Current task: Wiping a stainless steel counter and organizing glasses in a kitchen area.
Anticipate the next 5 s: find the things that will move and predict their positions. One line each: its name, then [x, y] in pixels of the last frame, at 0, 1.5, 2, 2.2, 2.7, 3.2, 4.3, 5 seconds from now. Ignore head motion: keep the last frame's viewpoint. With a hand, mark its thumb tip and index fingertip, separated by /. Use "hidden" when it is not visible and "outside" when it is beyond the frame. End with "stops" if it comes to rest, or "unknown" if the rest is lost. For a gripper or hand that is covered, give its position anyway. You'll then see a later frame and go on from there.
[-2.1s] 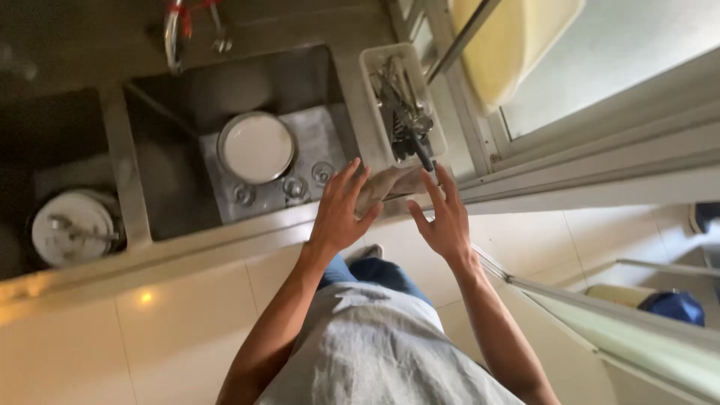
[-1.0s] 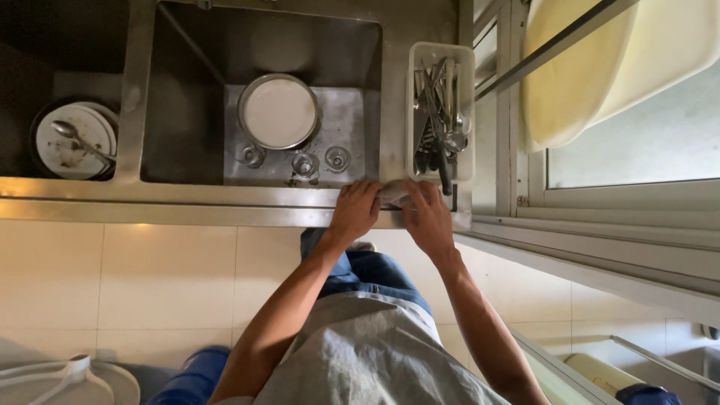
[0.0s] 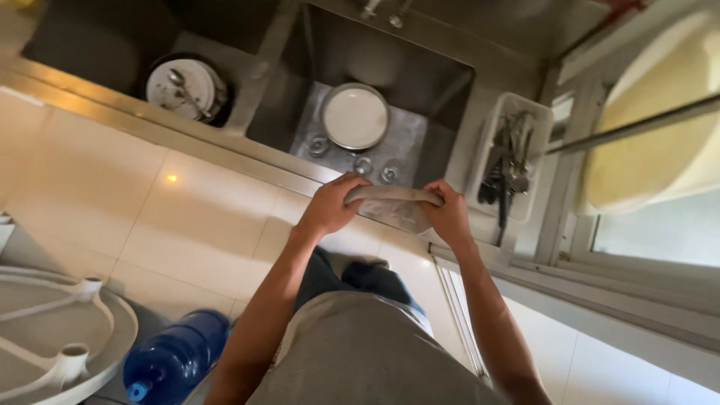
gray-brown cleaning cloth: [394, 202] [373, 234] [368, 221] [379, 229] [379, 225] [364, 219] [299, 187] [343, 215]
left hand: [362, 200]/[367, 185] [336, 207]/[332, 193] [359, 234]/[369, 212] [371, 238]/[382, 216] [370, 231]/[385, 211] [351, 233]/[362, 208] [277, 192]/[285, 167] [320, 225]/[335, 199]
right hand: [420, 200]/[426, 191] [404, 245]/[422, 234] [365, 225]/[375, 208] [376, 230]/[389, 214] [376, 221]/[389, 206] [356, 222]/[369, 203] [273, 177]/[290, 162] [318, 213]/[338, 198]

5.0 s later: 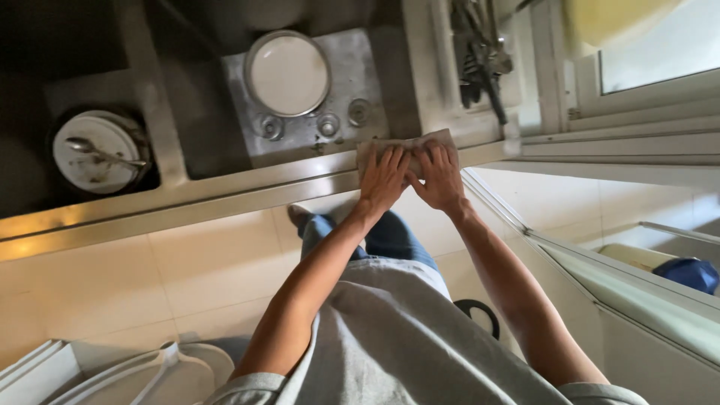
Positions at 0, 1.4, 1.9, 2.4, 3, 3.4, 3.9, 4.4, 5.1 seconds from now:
gray-brown cleaning cloth: [407, 158] [432, 156] [418, 152] [413, 150] [402, 146] [390, 152] [380, 163] [366, 164] [375, 162]
left hand: [408, 182]/[407, 151] [432, 180]/[442, 146] [408, 174]/[427, 140] [405, 173]/[416, 140] [398, 167]/[400, 134] [386, 170]/[382, 142] [378, 180]/[369, 155] [364, 181]/[356, 154] [376, 190]/[368, 157]
right hand: [407, 174]/[417, 150] [436, 172]/[453, 139] [411, 167]/[438, 140] [406, 167]/[426, 139] [398, 161]/[412, 133] [388, 168]/[399, 144] [378, 179]/[387, 156] [363, 178]/[373, 153] [376, 175]/[384, 145]

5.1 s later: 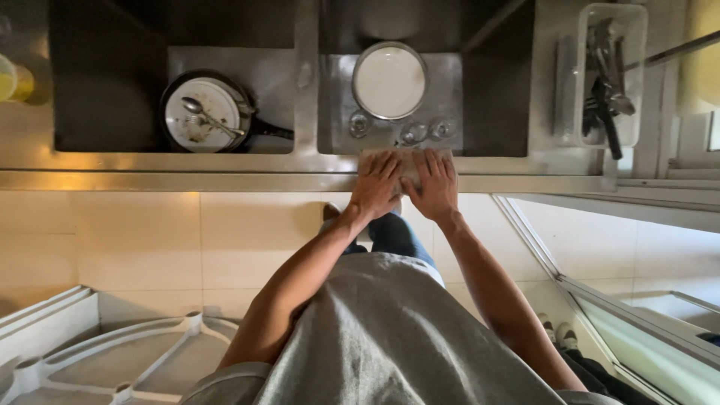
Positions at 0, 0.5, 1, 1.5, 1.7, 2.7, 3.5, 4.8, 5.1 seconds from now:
gray-brown cleaning cloth: [406, 168] [437, 185] [444, 192] [437, 187] [423, 184] [309, 186] [261, 176] [121, 199] [106, 204]
left hand: [401, 196]/[400, 162] [424, 215]/[431, 180] [427, 220]/[441, 183] [422, 217]/[434, 179] [410, 213]/[418, 176] [305, 210]/[303, 175] [263, 199]/[250, 175] [136, 216]/[110, 192] [122, 218]/[97, 195]
right hand: [404, 180]/[418, 152] [431, 198]/[451, 170] [437, 202]/[461, 177] [431, 200]/[451, 173] [417, 197]/[436, 169] [301, 200]/[313, 173] [253, 191]/[263, 165] [104, 212]/[117, 189] [87, 217]/[101, 194]

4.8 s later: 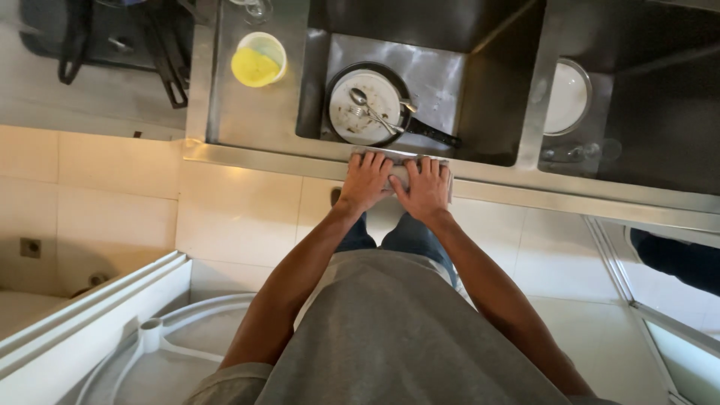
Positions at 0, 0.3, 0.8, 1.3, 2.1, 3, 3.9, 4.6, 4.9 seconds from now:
gray-brown cleaning cloth: [399, 172] [383, 173] [387, 168] [451, 176] [442, 177] [357, 178] [363, 170] [359, 168] [320, 161]
left hand: [392, 190]/[387, 164] [376, 189]/[372, 163] [379, 192]/[379, 160] [437, 204]/[445, 161] [440, 213]/[434, 158] [356, 208]/[351, 157] [356, 200]/[356, 152] [349, 199]/[351, 163] [311, 188]/[311, 156]
right hand: [392, 179]/[407, 162] [375, 180]/[390, 163] [381, 184]/[394, 160] [450, 181]/[464, 161] [436, 181]/[451, 164] [351, 179]/[368, 160] [355, 184]/[373, 153] [352, 187]/[369, 163] [310, 181]/[328, 158]

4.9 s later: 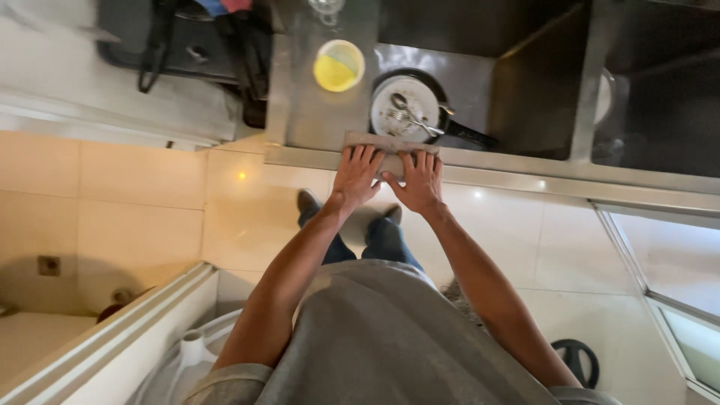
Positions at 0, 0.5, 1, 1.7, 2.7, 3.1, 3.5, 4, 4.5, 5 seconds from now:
gray-brown cleaning cloth: [391, 156] [349, 155] [353, 164] [314, 157] [312, 115] [314, 108] [318, 107] [321, 110] [320, 127] [334, 142]
left hand: [380, 185]/[381, 152] [327, 175]/[333, 149] [329, 162]/[330, 136] [282, 153]/[274, 139] [304, 139]/[301, 103] [303, 130]/[303, 93] [304, 130]/[305, 92] [309, 134]/[306, 98] [310, 153]/[298, 117] [336, 163]/[324, 130]
right hand: [384, 176]/[401, 152] [332, 173]/[348, 148] [363, 164]/[367, 153] [326, 148]/[325, 141] [308, 131]/[310, 105] [309, 129]/[314, 97] [310, 128]/[318, 98] [311, 131]/[318, 100] [315, 153]/[317, 125] [336, 159]/[338, 134]

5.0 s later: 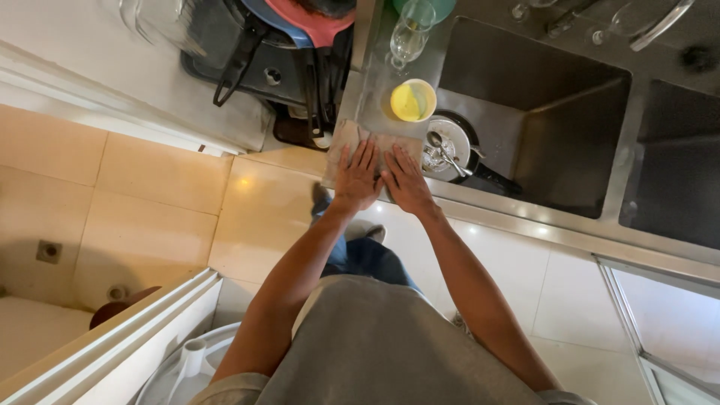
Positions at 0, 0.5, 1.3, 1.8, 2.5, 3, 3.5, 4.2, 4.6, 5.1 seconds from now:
gray-brown cleaning cloth: [377, 159] [392, 168] [399, 183] stops
yellow dish soap tub: [413, 101] [413, 101] [418, 113] [430, 113] [518, 169] [611, 228] [663, 270] [694, 260] [685, 249] [710, 248]
left hand: [383, 178]/[375, 146] [390, 175]/[385, 139] [412, 138]/[390, 102] [421, 140]/[408, 101] [489, 188]/[493, 149] [565, 239]/[575, 205] [606, 268]/[615, 241] [630, 248]/[637, 233] [625, 243]/[626, 230] [647, 240]/[644, 220]
right hand: [384, 174]/[388, 151] [407, 168]/[407, 157] [427, 128]/[441, 106] [438, 131]/[446, 111] [513, 183]/[523, 167] [596, 237]/[601, 225] [643, 278]/[644, 268] [689, 267]/[682, 257] [684, 252]/[672, 243] [691, 246]/[693, 234]

